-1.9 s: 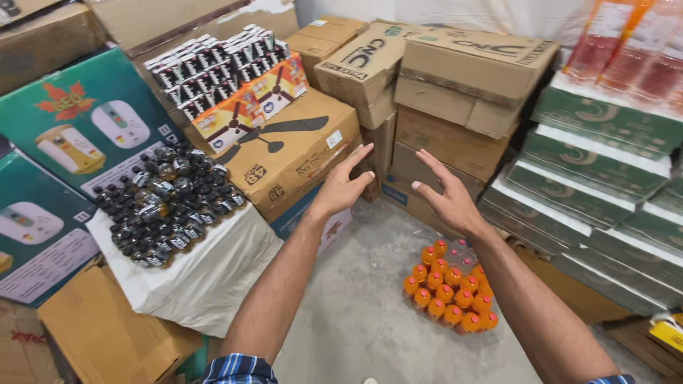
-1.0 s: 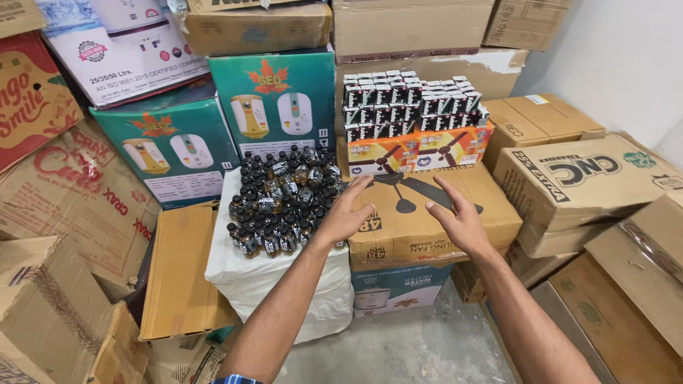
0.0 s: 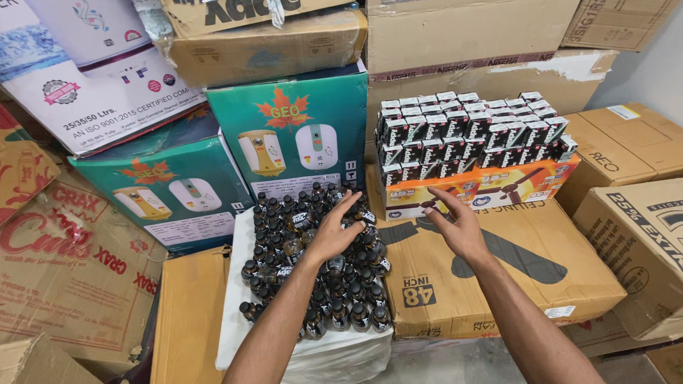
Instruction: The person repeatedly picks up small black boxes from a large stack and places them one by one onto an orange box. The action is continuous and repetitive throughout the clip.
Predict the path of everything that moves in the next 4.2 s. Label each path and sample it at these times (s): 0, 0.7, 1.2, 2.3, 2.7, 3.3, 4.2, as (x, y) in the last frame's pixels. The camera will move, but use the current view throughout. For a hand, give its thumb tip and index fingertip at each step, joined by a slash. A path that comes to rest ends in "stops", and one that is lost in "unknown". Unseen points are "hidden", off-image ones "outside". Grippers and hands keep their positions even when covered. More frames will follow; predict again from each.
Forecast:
small black Appy drink carton: (397, 131) (397, 131) (397, 131) (403, 135) (415, 154) (529, 258) hidden
left hand: (362, 226)/(361, 193) (361, 221)/(358, 192) (371, 182)/(370, 152) (398, 149)/(397, 121) (406, 154)/(411, 134) (515, 258)/(533, 237) unknown
right hand: (426, 213)/(428, 187) (422, 205)/(428, 175) (409, 170)/(423, 139) (408, 144)/(417, 123) (419, 168)/(430, 141) (528, 278)/(557, 256) unknown

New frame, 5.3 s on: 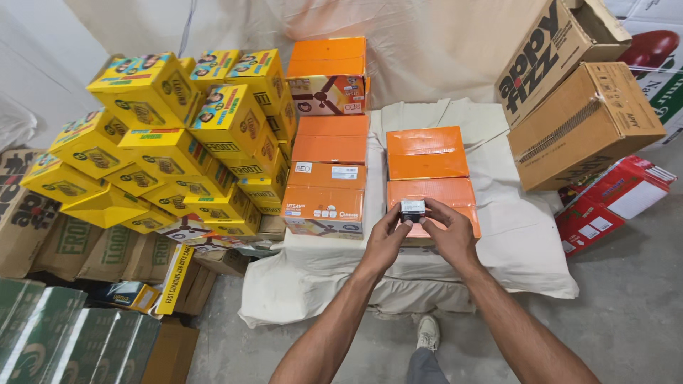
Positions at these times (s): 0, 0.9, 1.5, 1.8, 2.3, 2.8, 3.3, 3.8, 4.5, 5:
small black Appy drink carton: (412, 210) (400, 142) (393, 135) stops
left hand: (417, 219)/(405, 198) (410, 142)/(392, 130) (402, 143)/(388, 132) (396, 142)/(383, 125) (381, 192)/(360, 167) outside/(229, 378) outside unknown
right hand: (421, 221)/(423, 197) (406, 153)/(407, 138) (413, 142)/(416, 128) (423, 127)/(423, 117) (422, 155)/(412, 136) (313, 297)/(289, 269) outside unknown

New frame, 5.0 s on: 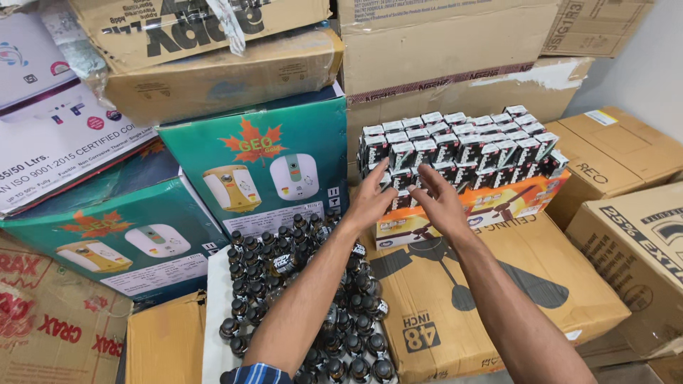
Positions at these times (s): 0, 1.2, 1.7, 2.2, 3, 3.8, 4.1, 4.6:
small black Appy drink carton: (401, 156) (427, 180) (527, 288) outside hidden hidden hidden hidden
left hand: (394, 194)/(388, 157) (410, 204)/(417, 172) (494, 310)/(514, 274) outside unknown
right hand: (408, 190)/(421, 164) (431, 189)/(445, 168) (530, 301)/(556, 285) outside unknown

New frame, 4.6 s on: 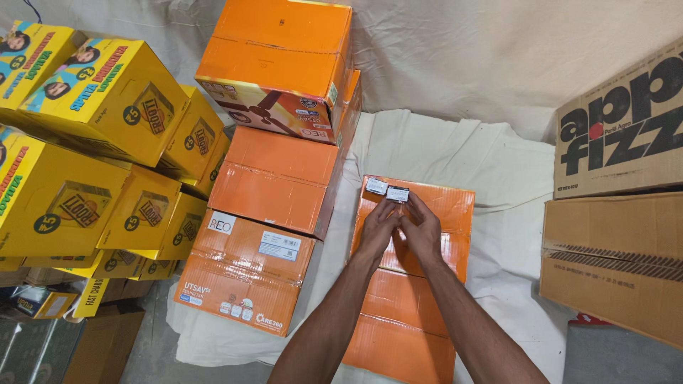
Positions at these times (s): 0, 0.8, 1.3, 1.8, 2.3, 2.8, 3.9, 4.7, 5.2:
small black Appy drink carton: (375, 189) (375, 189) (375, 189) (368, 197) (365, 195) (364, 198) (361, 190) (367, 198) (367, 198)
small black Appy drink carton: (396, 197) (389, 206) (389, 206) (386, 209) (384, 200) (384, 203) (380, 193) (387, 202) (387, 202)
left hand: (400, 223)/(384, 193) (385, 246)/(378, 209) (362, 259)/(356, 223) (364, 214)/(360, 178) (366, 212)/(361, 180) (365, 217)/(352, 179) (359, 188)/(355, 174) (350, 213)/(344, 180) (165, 343)/(137, 287)
right hand: (402, 220)/(410, 190) (402, 223)/(419, 198) (383, 241)/(391, 219) (380, 216)/(393, 195) (383, 206)/(390, 183) (395, 212)/(409, 194) (383, 198)/(391, 182) (397, 194)/(399, 171) (222, 296)/(212, 245)

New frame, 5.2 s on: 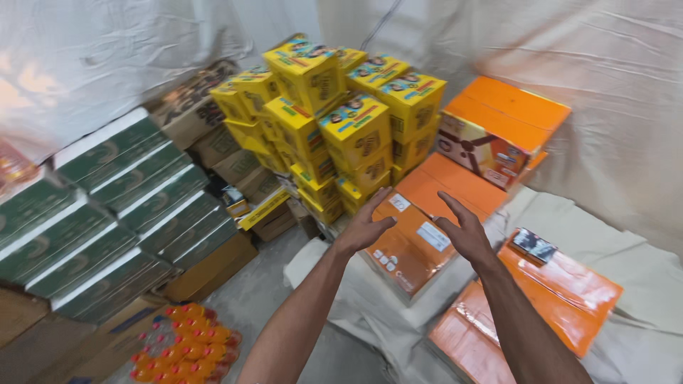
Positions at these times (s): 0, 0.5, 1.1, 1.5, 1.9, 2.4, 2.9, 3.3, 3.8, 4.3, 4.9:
left hand: (396, 223)/(391, 190) (108, 358)/(94, 316) outside outside outside unknown
right hand: (435, 218)/(438, 190) (157, 309)/(159, 273) outside outside outside outside outside unknown

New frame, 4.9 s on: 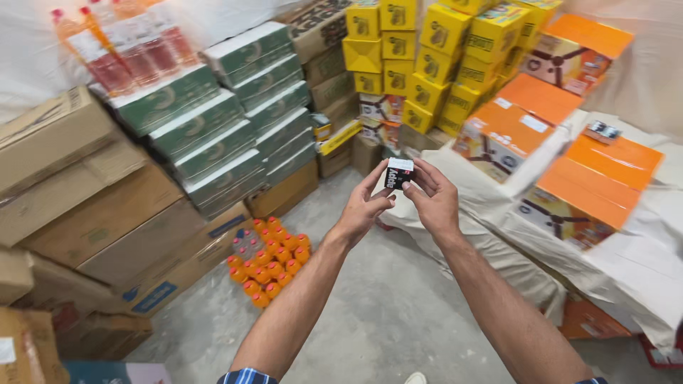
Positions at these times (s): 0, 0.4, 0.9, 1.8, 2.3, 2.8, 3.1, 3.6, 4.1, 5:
small black Appy drink carton: (398, 175) (566, 155) (639, 138) (624, 151) (616, 152) (623, 140) (623, 140) (623, 140) hidden hidden
left hand: (394, 205)/(389, 160) (552, 178)/(556, 142) (623, 147)/(626, 133) (621, 155)/(616, 156) (612, 155)/(602, 160) (635, 120)/(631, 110) (631, 79)/(627, 65) (547, 63)/(543, 42) (386, 99)/(370, 78) (38, 308)/outside
right hand: (402, 186)/(415, 158) (563, 167)/(585, 147) (637, 146)/(655, 138) (628, 154)/(633, 154) (619, 158)/(623, 156) (654, 115)/(659, 111) (657, 86)/(661, 78) (589, 55)/(585, 44) (422, 85)/(413, 71) (57, 247)/(17, 239)

